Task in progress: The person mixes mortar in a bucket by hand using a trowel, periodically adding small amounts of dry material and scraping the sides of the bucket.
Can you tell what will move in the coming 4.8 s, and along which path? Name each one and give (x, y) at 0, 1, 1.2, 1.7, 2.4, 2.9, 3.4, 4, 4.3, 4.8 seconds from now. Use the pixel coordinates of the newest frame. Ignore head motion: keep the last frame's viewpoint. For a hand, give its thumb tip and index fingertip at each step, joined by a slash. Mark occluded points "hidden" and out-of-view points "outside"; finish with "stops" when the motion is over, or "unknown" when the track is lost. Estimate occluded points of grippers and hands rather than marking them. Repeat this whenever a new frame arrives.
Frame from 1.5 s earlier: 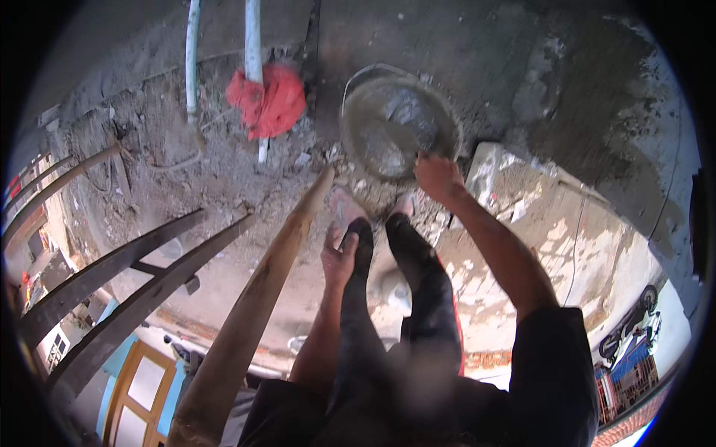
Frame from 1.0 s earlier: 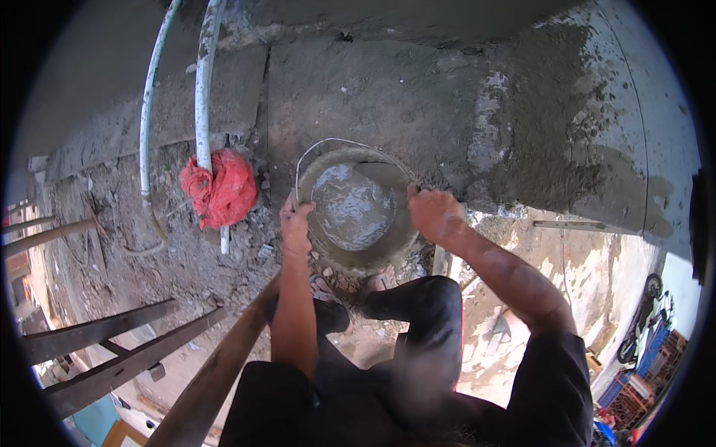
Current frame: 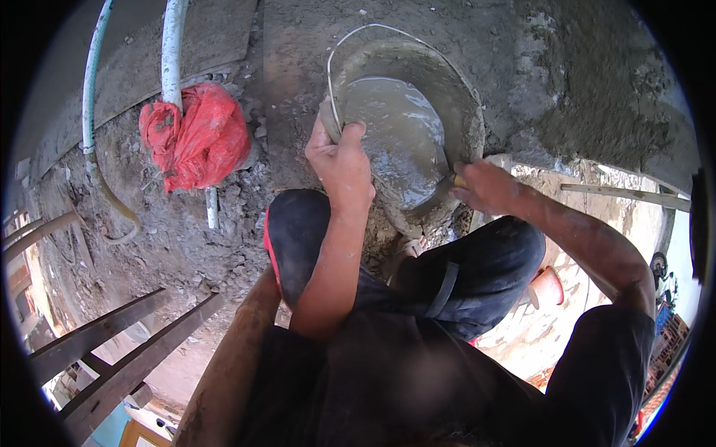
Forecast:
mortar bucket with wire handle: (403, 132) (419, 153) (411, 146) (417, 154) (409, 156) (413, 151) (432, 157) (424, 160) (421, 161) (426, 155)
wooden-handled trowel: (441, 182) (404, 204) (422, 160) (424, 157) (448, 151) (435, 139) (417, 175) (424, 145) (454, 115) (415, 185)
left hand: (359, 125)/(350, 99) (368, 157)/(360, 126) (355, 158)/(344, 127) (369, 159)/(361, 128) (359, 157)/(350, 130) (364, 162)/(352, 132) (367, 159)/(358, 131) (374, 157)/(363, 126) (367, 157)/(357, 128) (372, 151)/(362, 120)
right hand: (455, 193)/(465, 176) (414, 212)/(421, 227) (448, 187)/(443, 206) (435, 173)/(447, 162) (469, 178)/(479, 177) (468, 170)/(475, 151) (421, 207)/(427, 197) (437, 177)/(448, 163) (476, 156)/(485, 144) (431, 190)/(438, 214)

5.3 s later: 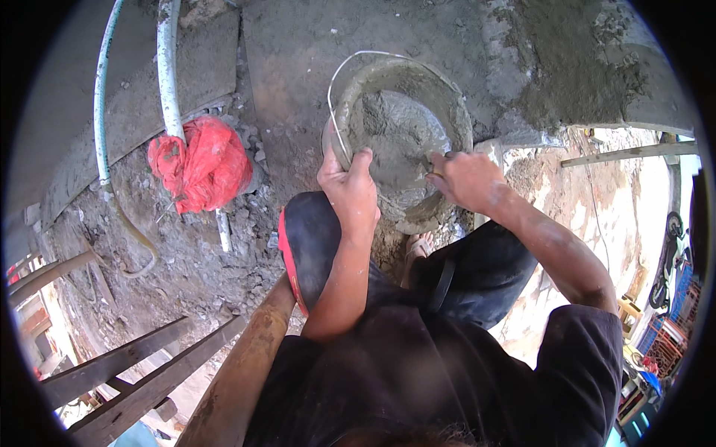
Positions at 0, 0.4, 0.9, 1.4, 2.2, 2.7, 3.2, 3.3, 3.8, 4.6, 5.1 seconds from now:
mortar bucket with wire handle: (399, 142) (402, 141) (365, 140) stops
wooden-handled trowel: (414, 159) (412, 182) (427, 133) hidden (363, 172) (378, 159) hidden hidden (390, 138) (156, 18) (618, 15)
left hand: (367, 148)/(354, 122) (364, 143)/(351, 121) (251, 190)/(253, 187) (340, 357)/(312, 336) (377, 375)/(336, 358) (366, 367)/(330, 351) (331, 375)/(311, 369) (335, 367)/(314, 362) (380, 383)/(338, 364) (343, 370)/(312, 351) (353, 376)/(321, 358)
right hand: (441, 171)/(450, 159) (429, 198)/(436, 186) (459, 186)/(466, 176) unknown

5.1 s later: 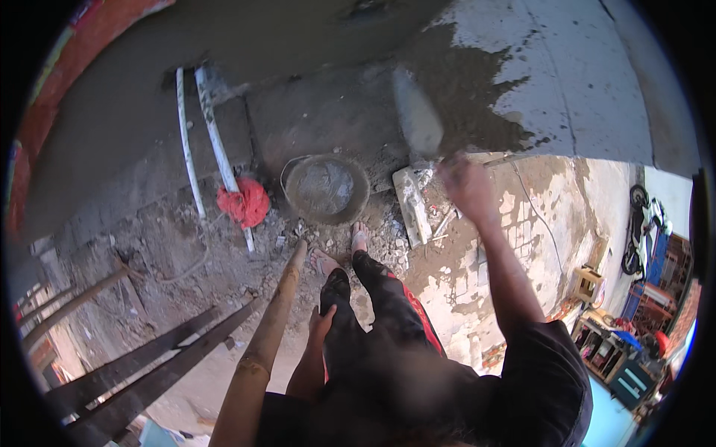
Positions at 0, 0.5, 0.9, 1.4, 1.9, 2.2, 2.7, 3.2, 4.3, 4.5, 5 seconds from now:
wooden-handled trowel: (424, 134) (341, 190) (329, 197) (483, 77) (366, 184) (339, 186) (327, 191) (504, 33) (348, 203) (319, 195) (465, 51)
left hand: (337, 306)/(318, 302) (345, 307)/(319, 297) (340, 305)/(313, 298) (315, 322)/(301, 322) (352, 302)/(323, 293) (350, 309)/(325, 299) (346, 302)/(318, 298) (326, 304)/(310, 308) (345, 307)/(315, 300) (344, 303)/(315, 297) (342, 292)/(318, 292)
right hand: (442, 167)/(453, 164) (346, 210)/(351, 207) (348, 217)/(357, 209) (484, 84)/(482, 93) (388, 199)/(390, 193) (348, 200)/(352, 197) (353, 208)/(359, 199) (492, 47)/(491, 58) (367, 218)/(371, 210) (350, 211)/(355, 199) (474, 65)/(477, 79)

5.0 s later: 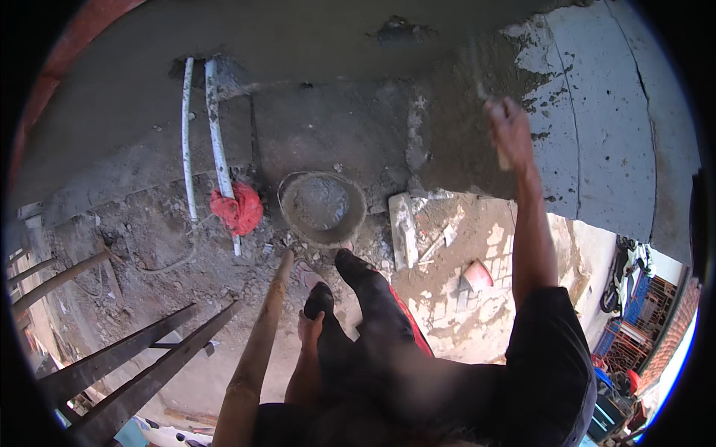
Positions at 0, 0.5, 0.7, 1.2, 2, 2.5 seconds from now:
wooden-handled trowel: (483, 92) (343, 184) (339, 200) (321, 216) (614, 93) (354, 216)
left hand: (325, 310)/(300, 307) (330, 321)/(303, 309) (328, 325)/(301, 315) (323, 325)/(297, 312) (301, 321)/(287, 317) (333, 323)/(302, 311)
right hand: (489, 109)/(490, 122) (353, 209)/(352, 204) (353, 217)/(354, 212) (332, 235)/(340, 227) (596, 86)/(587, 97) (383, 237)/(387, 227)

